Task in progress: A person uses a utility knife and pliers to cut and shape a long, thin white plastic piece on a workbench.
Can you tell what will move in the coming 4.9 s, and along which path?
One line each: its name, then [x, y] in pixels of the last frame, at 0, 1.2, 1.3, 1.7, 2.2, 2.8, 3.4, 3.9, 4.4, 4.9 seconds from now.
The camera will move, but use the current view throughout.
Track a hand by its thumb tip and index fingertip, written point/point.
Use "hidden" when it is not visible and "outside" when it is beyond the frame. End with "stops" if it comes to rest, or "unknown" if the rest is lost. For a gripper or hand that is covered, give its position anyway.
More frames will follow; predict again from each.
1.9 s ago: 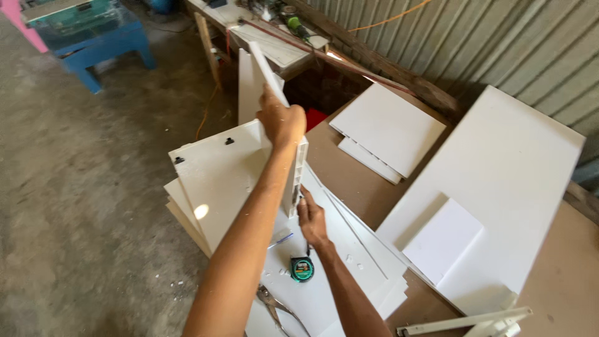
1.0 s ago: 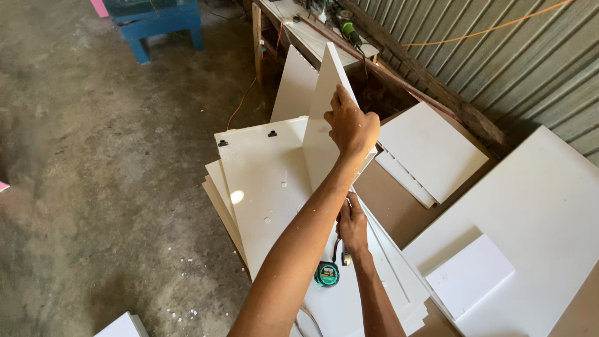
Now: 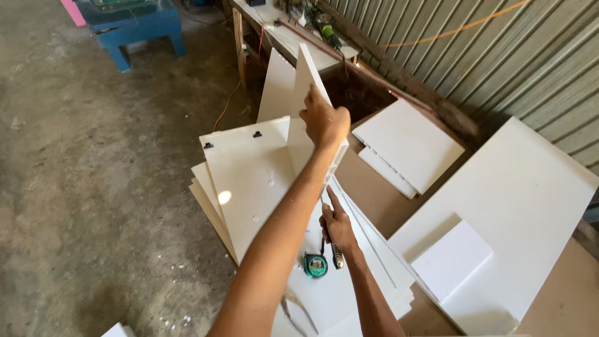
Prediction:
white hollow plastic panel: [307, 126] [292, 183] [300, 176] [308, 145] [291, 143] [309, 145] [305, 141] [301, 136] stops
silver utility knife: [332, 236] [356, 287] [356, 287] [356, 287] [356, 287] [351, 272] [359, 234] [345, 216] [342, 215] [337, 209]
left hand: [336, 115]/[310, 84] [220, 221]/[232, 212] [242, 219]/[253, 213] [291, 163]/[286, 155] [320, 108]/[307, 91] [323, 123]/[325, 96] [326, 124]/[293, 92] [324, 126]/[297, 97] stops
right hand: [327, 209]/[327, 196] [371, 158]/[355, 151] [361, 170]/[348, 149] [308, 155]/[312, 110] [304, 148]/[306, 115] [342, 274]/[357, 270] [354, 203]/[347, 179] [340, 183]/[337, 168] stops

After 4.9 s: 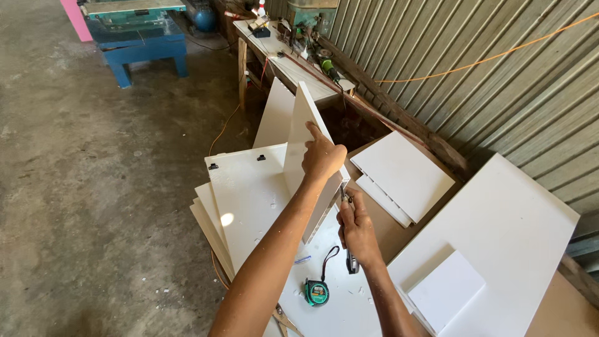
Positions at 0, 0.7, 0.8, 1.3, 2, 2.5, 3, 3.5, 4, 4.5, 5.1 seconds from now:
silver utility knife: [348, 234] [339, 234] [337, 232] [337, 219] [351, 235] [355, 238] [347, 218] [348, 232] [364, 245] [348, 187] [344, 187]
left hand: [334, 158]/[307, 128] [327, 155]/[303, 129] [326, 155]/[302, 130] [324, 155]/[300, 130] [318, 162]/[294, 130] [334, 165]/[302, 131] [338, 163]/[306, 129] [338, 159]/[313, 125] [330, 149]/[304, 113] [335, 225]/[336, 203] [350, 234]/[322, 198]
right hand: [347, 209]/[341, 196] [340, 209]/[333, 195] [337, 211]/[332, 197] [330, 217]/[331, 195] [336, 209]/[323, 190] [335, 212]/[323, 193] [331, 211]/[326, 192] [336, 214]/[329, 195] [352, 217]/[342, 221] [318, 168]/[325, 154] [310, 174]/[314, 168]

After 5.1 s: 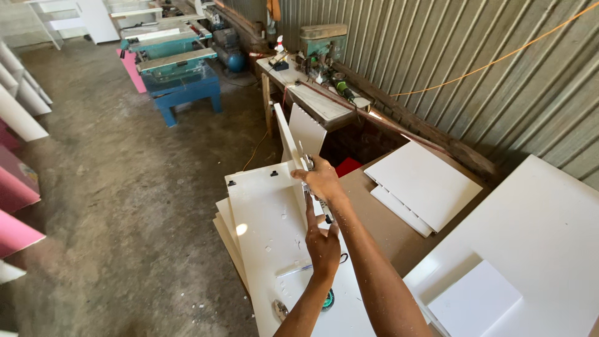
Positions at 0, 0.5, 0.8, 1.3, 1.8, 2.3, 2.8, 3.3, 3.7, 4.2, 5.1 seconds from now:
silver utility knife: [314, 183] [307, 179] [306, 187] [305, 191] [308, 192] [305, 190] [312, 185] [317, 185] [308, 185] [318, 191] [347, 242]
left hand: [333, 230]/[306, 197] [332, 234]/[303, 201] [331, 234]/[299, 195] [326, 226]/[294, 199] [329, 232]/[297, 197] [325, 222]/[295, 202] [331, 222]/[303, 201] [327, 232]/[309, 198] [325, 224]/[298, 199] [296, 207]/[293, 198] [329, 162]/[302, 143]
right hand: [295, 177]/[301, 172] [287, 178]/[296, 174] [284, 178]/[290, 173] [280, 179]/[286, 172] [280, 179]/[293, 168] [280, 180]/[297, 164] [293, 178]/[298, 173] [297, 175]/[301, 171] [287, 180]/[305, 163] [293, 177]/[297, 171] [340, 213]/[335, 198]

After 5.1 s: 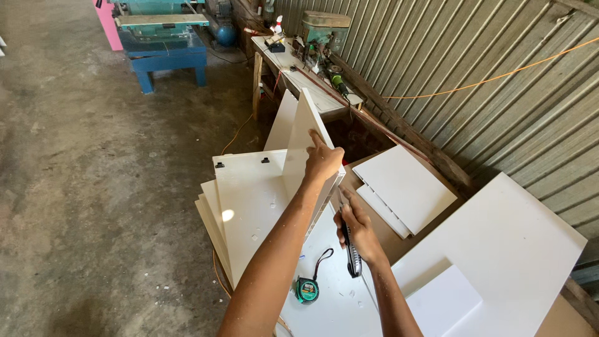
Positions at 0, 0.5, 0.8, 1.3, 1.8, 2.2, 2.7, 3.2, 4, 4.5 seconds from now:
silver utility knife: [349, 239] [344, 229] [349, 231] [344, 229] [347, 230] [343, 228] [331, 229] [336, 229] [344, 275] [337, 313]
left hand: [338, 156]/[310, 133] [339, 157]/[313, 136] [340, 156]/[313, 136] [339, 159]/[313, 137] [339, 158]/[314, 136] [340, 158]/[314, 135] [335, 157]/[313, 134] [331, 158]/[309, 134] [334, 155]/[311, 132] [315, 167]/[299, 135]
right hand: [345, 210]/[340, 194] [345, 202]/[338, 192] [346, 199]/[338, 192] [344, 199]/[336, 194] [345, 196]/[335, 192] [345, 198]/[337, 193] [335, 194]/[328, 184] [337, 193]/[328, 183] [343, 250]/[345, 232] [332, 314]/[340, 287]

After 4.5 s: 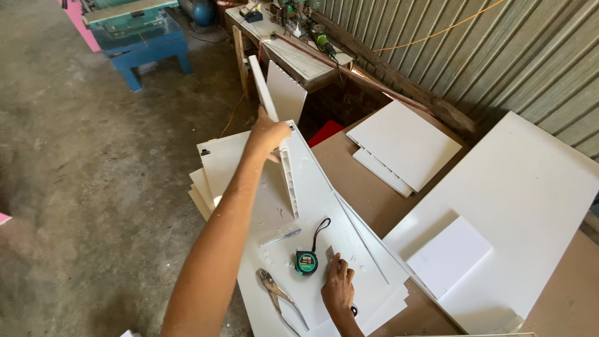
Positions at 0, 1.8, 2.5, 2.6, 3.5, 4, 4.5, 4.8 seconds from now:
white hollow plastic panel: [277, 140] [203, 238] [240, 157] [247, 149] [257, 126] stops
metal pliers: [279, 298] [279, 298] [279, 298] [279, 298] [297, 274] [291, 290] [292, 294] [293, 296]
left hand: [280, 141]/[262, 109] [133, 319]/[140, 289] [198, 137]/[209, 139] [218, 126]/[224, 128] [256, 112]/[269, 100] [287, 146]/[288, 107] [288, 157]/[282, 106] [288, 162]/[280, 108]
right hand: [334, 284]/[339, 256] [306, 263]/[325, 239] [278, 322]/[290, 301] [272, 334]/[287, 310] [300, 323]/[295, 305] outside/[285, 319] unknown

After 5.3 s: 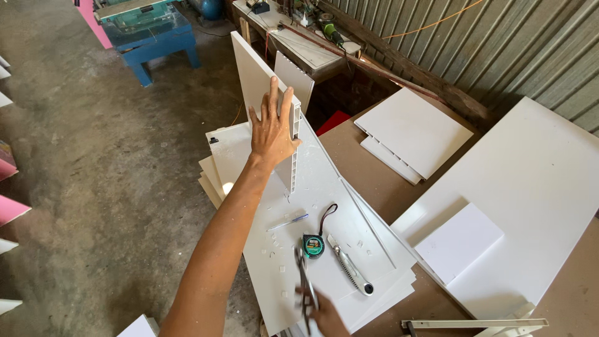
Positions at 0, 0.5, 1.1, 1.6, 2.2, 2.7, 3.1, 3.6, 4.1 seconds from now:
white hollow plastic panel: [269, 110] [261, 111] [277, 106] [281, 109] [272, 102] [278, 104] [276, 103] [278, 106] [277, 101]
metal pliers: [305, 281] [309, 184] [310, 179] [308, 177] [303, 179] [306, 177] [305, 182] [303, 167] [303, 182]
left hand: [298, 146]/[292, 90] [301, 108]/[290, 91] [320, 93]/[305, 101] [298, 90]/[303, 87] [299, 85]/[294, 81] [302, 85]/[284, 55] [292, 85]/[275, 52] stops
right hand: [305, 313]/[297, 292] [321, 219]/[308, 193] [319, 211]/[307, 189] [311, 193]/[305, 190] [304, 196]/[307, 192] [306, 187]/[307, 201] [306, 190]/[300, 205] [298, 173]/[308, 194] [301, 192]/[302, 197]

